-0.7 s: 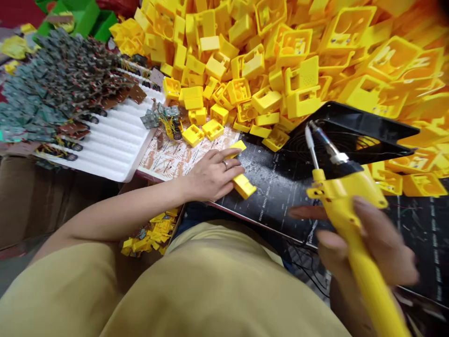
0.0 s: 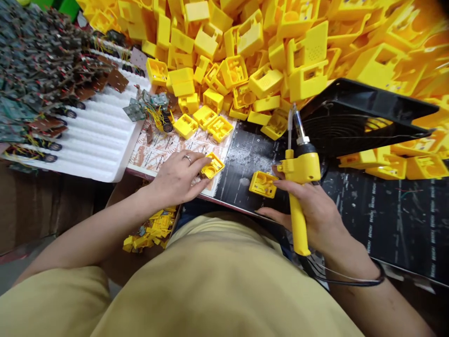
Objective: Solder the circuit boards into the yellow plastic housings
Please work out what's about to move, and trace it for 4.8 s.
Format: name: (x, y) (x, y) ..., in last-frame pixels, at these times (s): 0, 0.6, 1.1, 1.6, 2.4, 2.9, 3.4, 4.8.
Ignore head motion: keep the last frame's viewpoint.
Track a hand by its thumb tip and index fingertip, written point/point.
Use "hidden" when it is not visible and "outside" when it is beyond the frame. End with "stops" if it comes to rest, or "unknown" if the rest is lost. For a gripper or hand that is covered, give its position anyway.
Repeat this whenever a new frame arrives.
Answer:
yellow soldering gun: (300, 169) (282, 167) (283, 158) (243, 152) (311, 169) hidden hidden (283, 208)
yellow plastic housing: (211, 166) (222, 178) (230, 176) stops
yellow plastic housing: (263, 184) (256, 186) (255, 184) (244, 183) (255, 183) stops
small wired circuit board: hidden hidden (153, 103) (176, 89) (200, 143) stops
left hand: (205, 177)/(208, 159) (216, 190)/(228, 171) (165, 109)/(156, 101) (161, 79)/(156, 87) (205, 175)/(210, 177) (210, 170)/(214, 171) (210, 177)/(212, 179) (213, 174)/(213, 176)
right hand: (262, 203)/(270, 183) (255, 202)/(256, 183) (246, 192)/(253, 171) (222, 190)/(223, 171) (278, 201)/(283, 188) unknown

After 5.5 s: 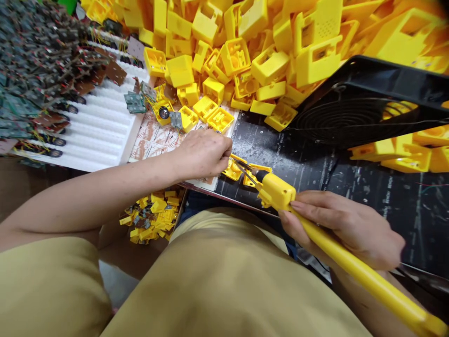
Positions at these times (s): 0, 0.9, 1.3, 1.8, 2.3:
yellow soldering gun: (278, 194) (328, 184) (283, 158) (261, 137) (262, 135)
yellow plastic housing: (234, 168) (234, 168) (237, 179) (233, 192) (233, 192)
yellow plastic housing: (257, 176) (257, 176) (258, 178) (240, 163) (238, 160)
left hand: (222, 156)/(221, 156) (221, 158)/(220, 159) (230, 190)/(239, 167) (188, 132)/(195, 135) (204, 138)/(214, 145)
right hand: (281, 208)/(288, 211) (302, 217)/(371, 167) (265, 187)/(263, 175) (240, 175)/(238, 158) (240, 172)/(240, 154)

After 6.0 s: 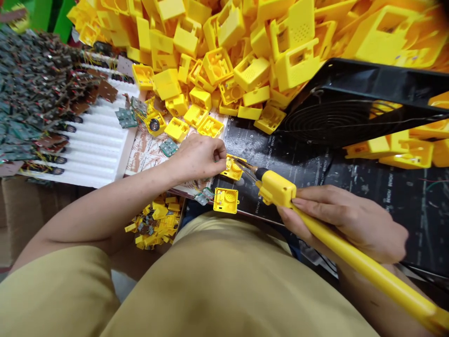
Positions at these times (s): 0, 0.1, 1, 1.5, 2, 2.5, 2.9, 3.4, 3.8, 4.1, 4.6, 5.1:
yellow soldering gun: (278, 190) (271, 190) (331, 178) (343, 164) (300, 137) (226, 110) (240, 125) (261, 151) (285, 182) (272, 180) (294, 174) hidden
yellow plastic housing: (210, 128) (210, 128) (210, 128) (214, 129) (221, 143) (225, 142) (230, 157) stops
left hand: (219, 160)/(220, 163) (219, 161)/(220, 163) (221, 163)/(222, 159) (216, 137)/(211, 131) (208, 110)/(212, 117) (178, 158)/(181, 160) (192, 151)/(196, 152) (217, 154)/(219, 157) (214, 158)/(214, 162) (215, 156)/(213, 159) stops
right hand: (279, 202)/(288, 210) (272, 203)/(283, 210) (330, 207)/(358, 165) (299, 197)/(326, 169) (264, 174)/(263, 166) (221, 155)/(218, 142) (233, 163)/(227, 151) unknown

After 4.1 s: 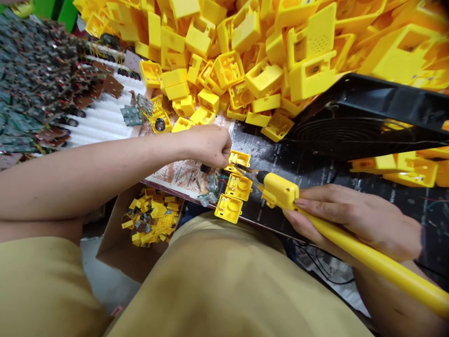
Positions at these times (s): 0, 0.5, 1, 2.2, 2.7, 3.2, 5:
yellow soldering gun: (280, 192) (302, 187) hidden hidden (304, 188) hidden hidden
left hand: (220, 161)/(218, 163) (220, 159)/(218, 161) (219, 159)/(218, 161) (222, 159)/(218, 161) (222, 159)/(219, 159) (227, 151)/(228, 153) (240, 219)/(260, 186)
right hand: (287, 207)/(293, 214) (314, 207)/(317, 205) unknown

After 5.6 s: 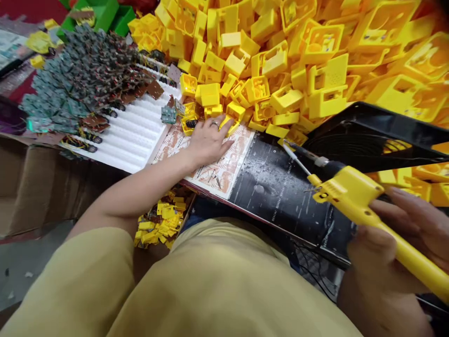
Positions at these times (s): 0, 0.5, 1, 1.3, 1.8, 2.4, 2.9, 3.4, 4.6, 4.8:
yellow soldering gun: (352, 195) (354, 174) (274, 139) (285, 158) (313, 175) (308, 170) (271, 162) (290, 167) (269, 141) (285, 140)
yellow plastic housing: (225, 149) (235, 168) (235, 164) (239, 154) (214, 168) (243, 177) (248, 177) (263, 184) stops
yellow plastic housing: (227, 124) (259, 162) (261, 167) (260, 176) (278, 189) (270, 187) (262, 187) (279, 195) hidden hidden
yellow plastic housing: (189, 124) (189, 124) (189, 124) (189, 124) (189, 124) (190, 113) (229, 170) (233, 171) (237, 173) (237, 173)
left hand: (228, 140)/(229, 119) (246, 185)/(254, 156) (240, 165)/(244, 156) (245, 152)/(244, 146) (217, 178)/(220, 159) (201, 133)/(191, 138) (221, 172)/(216, 173) (239, 190)/(238, 165) (232, 161)/(235, 166) (223, 159)/(234, 152)
right hand: (356, 217)/(403, 194) (311, 203)/(314, 187) (256, 174)/(255, 160) (256, 184)/(257, 172) (278, 207)/(285, 191) (270, 196)/(277, 179) (247, 194)/(251, 176) (263, 195)/(262, 179) (242, 176)/(257, 159) (248, 172)/(256, 162)

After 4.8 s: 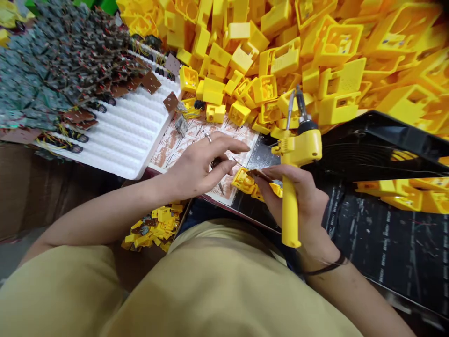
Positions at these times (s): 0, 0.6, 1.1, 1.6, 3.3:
yellow soldering gun: (300, 150) (320, 158) (303, 164) (266, 143) (313, 215)
small wired circuit board: (258, 174) (268, 186) (258, 181) hidden hidden
left hand: (231, 167)/(243, 160) (245, 179)/(236, 161) (258, 172)/(260, 168) (218, 166)/(222, 164) (231, 179)/(231, 182)
right hand: (255, 180)/(268, 173) (265, 190)/(289, 175) (250, 186)/(256, 182) (234, 180)/(245, 162) (310, 228)/(336, 207)

